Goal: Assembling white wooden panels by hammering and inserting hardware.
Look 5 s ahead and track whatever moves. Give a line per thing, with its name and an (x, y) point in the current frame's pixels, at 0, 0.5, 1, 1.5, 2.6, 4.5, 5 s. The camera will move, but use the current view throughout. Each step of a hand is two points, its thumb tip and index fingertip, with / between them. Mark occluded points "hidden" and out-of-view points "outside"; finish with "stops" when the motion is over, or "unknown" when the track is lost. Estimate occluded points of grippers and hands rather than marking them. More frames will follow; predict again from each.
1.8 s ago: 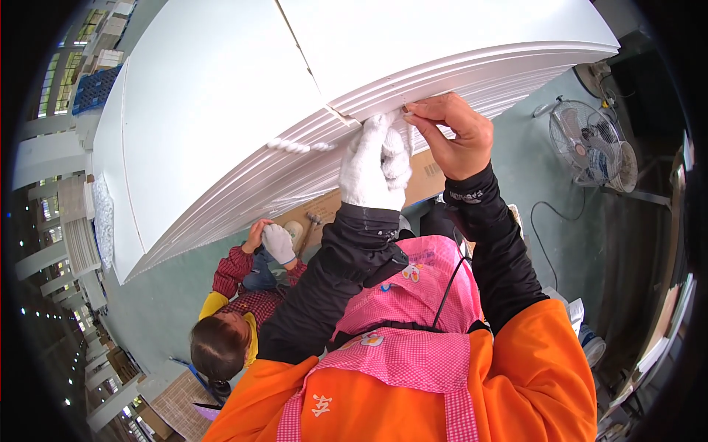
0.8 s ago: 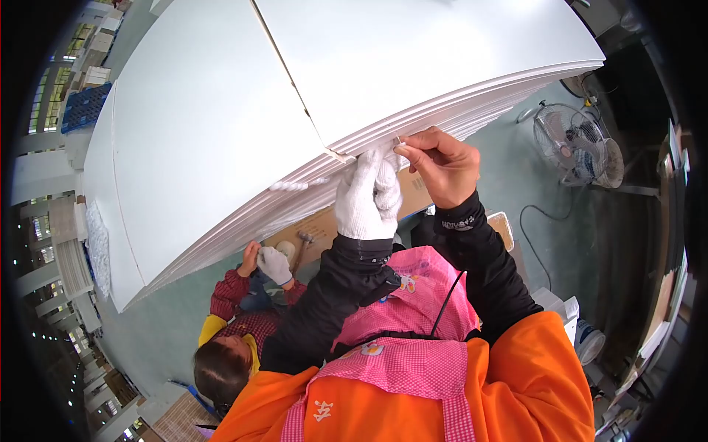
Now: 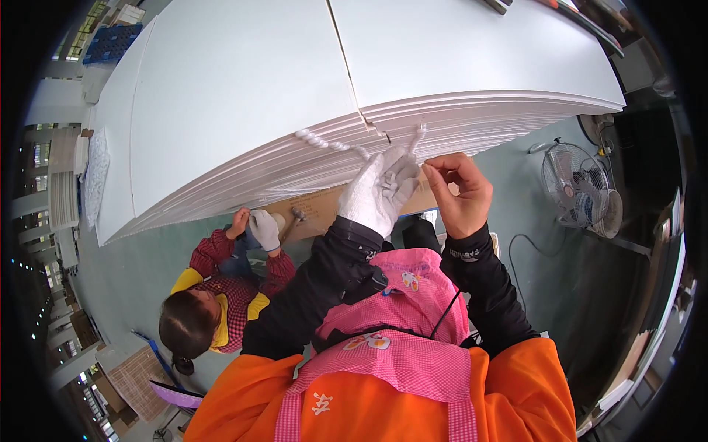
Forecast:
handful of small white plastic pins: (388, 183) (400, 195) (402, 194) (402, 169) (394, 161) stops
small white plastic pin: hidden hidden (405, 186) (428, 132) (420, 125) (425, 128) (426, 123)
left hand: (377, 153)/(398, 148) (388, 169)/(410, 159) (393, 170)/(410, 155) (394, 142)/(406, 131) (386, 131)/(404, 122) (387, 132)/(407, 124) (387, 130)/(410, 120)
right hand: (428, 168)/(432, 160) (415, 192)/(412, 179) (417, 194)/(416, 181) (437, 144)/(440, 133) (419, 134)/(426, 127) (435, 147)/(443, 141) (434, 132)/(440, 126)

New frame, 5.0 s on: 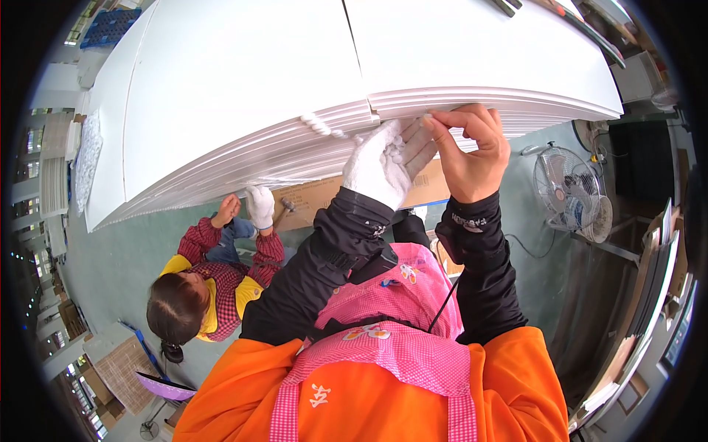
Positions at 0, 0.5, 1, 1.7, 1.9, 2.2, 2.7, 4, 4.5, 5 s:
handful of small white plastic pins: (395, 151) (396, 153) (392, 154) (389, 149) (387, 153) (393, 152) (392, 154) (383, 147) (379, 148) (381, 153)
small white plastic pin: hidden hidden hidden hidden hidden hidden (413, 140) (428, 125) (424, 124) (416, 124)
left hand: (387, 120)/(410, 113) (392, 123)/(413, 116) (386, 122)/(407, 114) (382, 123)/(399, 117) (378, 122)/(396, 118) (385, 123)/(399, 121) (382, 123)/(397, 119) (381, 117)/(397, 113) (374, 119)/(395, 112) (375, 124)/(394, 121)
right hand: (434, 125)/(440, 120) (431, 126)/(436, 120) (426, 127)/(433, 121) (425, 151)/(427, 138) (409, 156)/(409, 142) (420, 153)/(431, 147) (417, 146)/(425, 142) (430, 137)/(438, 131) stops

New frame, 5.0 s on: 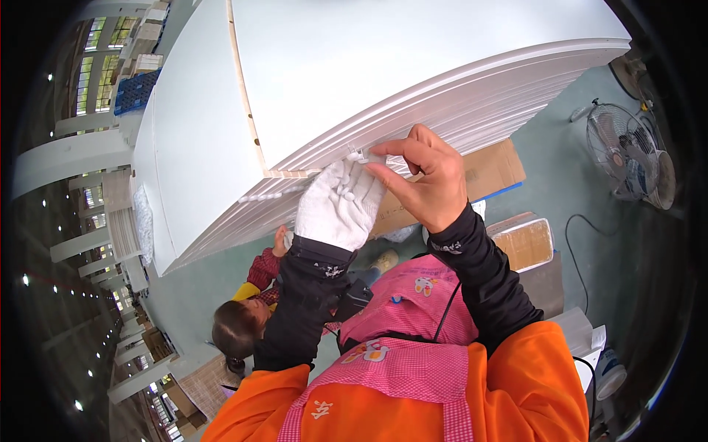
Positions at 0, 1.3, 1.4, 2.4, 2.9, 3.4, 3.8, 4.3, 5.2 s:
handful of small white plastic pins: (345, 191) (345, 195) (345, 196) (361, 190) (358, 186) (360, 183) (362, 184) (363, 182) (370, 180)
small white plastic pin: (364, 156) (366, 156) (369, 154) (376, 137) (378, 139) (382, 137) (378, 137) (385, 133) hidden
left hand: (333, 165)/(349, 156) (335, 165)/(350, 158) (335, 165)/(350, 157) (347, 162)/(368, 143) (344, 159)/(359, 149) (346, 159)/(362, 146) (351, 160)/(364, 145) (351, 157)/(365, 145) (355, 158)/(372, 145)
right hand: (380, 168)/(385, 152) (381, 165)/(382, 149) (387, 163)/(389, 147) (410, 178)/(416, 168) (361, 163)/(360, 153) (363, 155)/(362, 146) (358, 153)/(357, 145) (363, 152)/(364, 138) unknown

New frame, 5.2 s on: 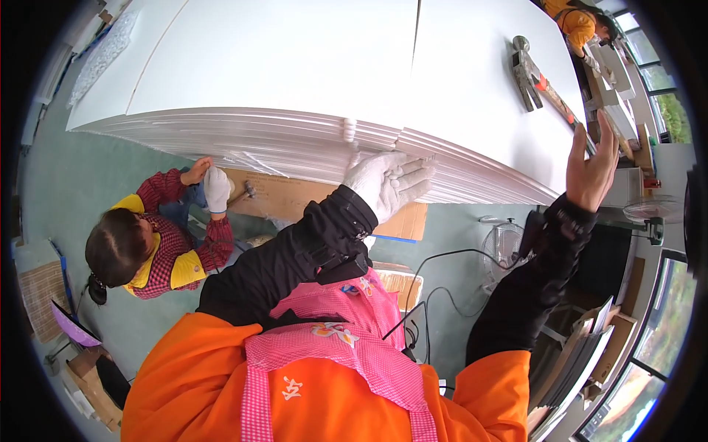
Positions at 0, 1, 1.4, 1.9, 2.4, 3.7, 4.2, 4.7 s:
claw hammer with orange and black handle: (559, 103) (548, 287) (483, 302) (386, 262) (377, 222) (376, 224) (383, 226) (378, 217)
left hand: (396, 157)/(414, 158) (391, 159)/(412, 160) (374, 164)/(383, 185) (506, 120)/(487, 103) (503, 123)/(488, 109) (502, 118)/(489, 105) stops
right hand: (576, 120)/(594, 109) (557, 295)/(540, 273) (492, 313)/(469, 291) (386, 250)/(379, 252) (371, 215)/(371, 211) (368, 206)/(369, 204) (374, 212)/(374, 209) (371, 216)/(373, 211)

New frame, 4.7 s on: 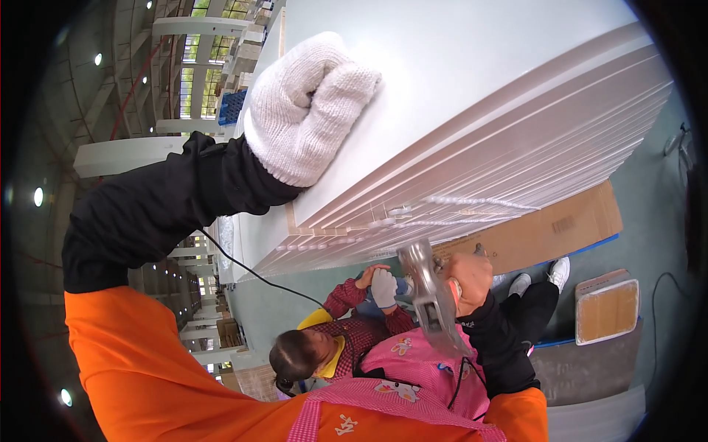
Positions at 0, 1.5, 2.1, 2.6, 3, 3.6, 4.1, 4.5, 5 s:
claw hammer with orange and black handle: (448, 288) (443, 322) (440, 277) (444, 283) (437, 305) (433, 317) (434, 283) (434, 279) (437, 294)
left hand: (360, 80)/(358, 80) (371, 74)/(364, 86) (373, 71)/(361, 84) (369, 67)/(354, 85) (365, 69)/(355, 85) (371, 69)/(364, 80) (365, 66)/(358, 76) stops
right hand: (432, 293)/(453, 279) (420, 310)/(441, 296) (422, 291)/(443, 277) (414, 309)/(449, 279) (412, 327)/(448, 291) (402, 316)/(437, 283) (408, 301)/(441, 273) (403, 305)/(440, 274) (409, 296)/(442, 272)

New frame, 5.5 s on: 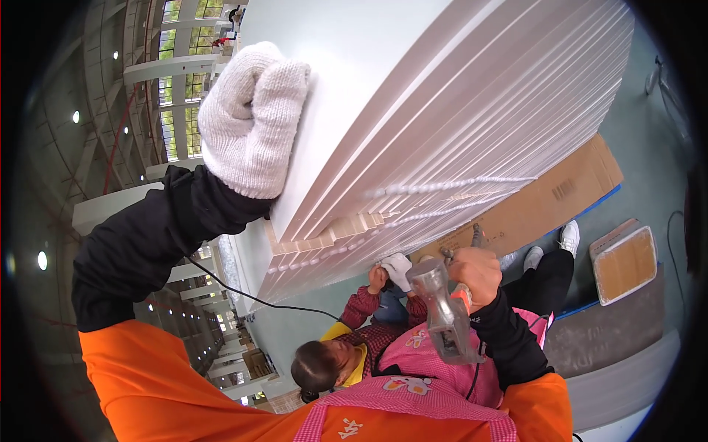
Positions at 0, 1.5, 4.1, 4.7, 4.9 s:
claw hammer with orange and black handle: (456, 298) (434, 253) outside stops
handful of small white plastic pins: hidden hidden (365, 297) (399, 285) hidden
small white plastic pin: hidden hidden (327, 313) (377, 304) (369, 224)
left hand: (291, 69)/(294, 78) (296, 69)/(298, 77) (335, 261)/(370, 238) (367, 259)/(389, 224) (349, 268)/(358, 246)
right hand: (437, 283)/(456, 274) (421, 265)/(438, 255) (354, 314)/(322, 300) (395, 301)/(382, 292) (384, 233)/(375, 224)

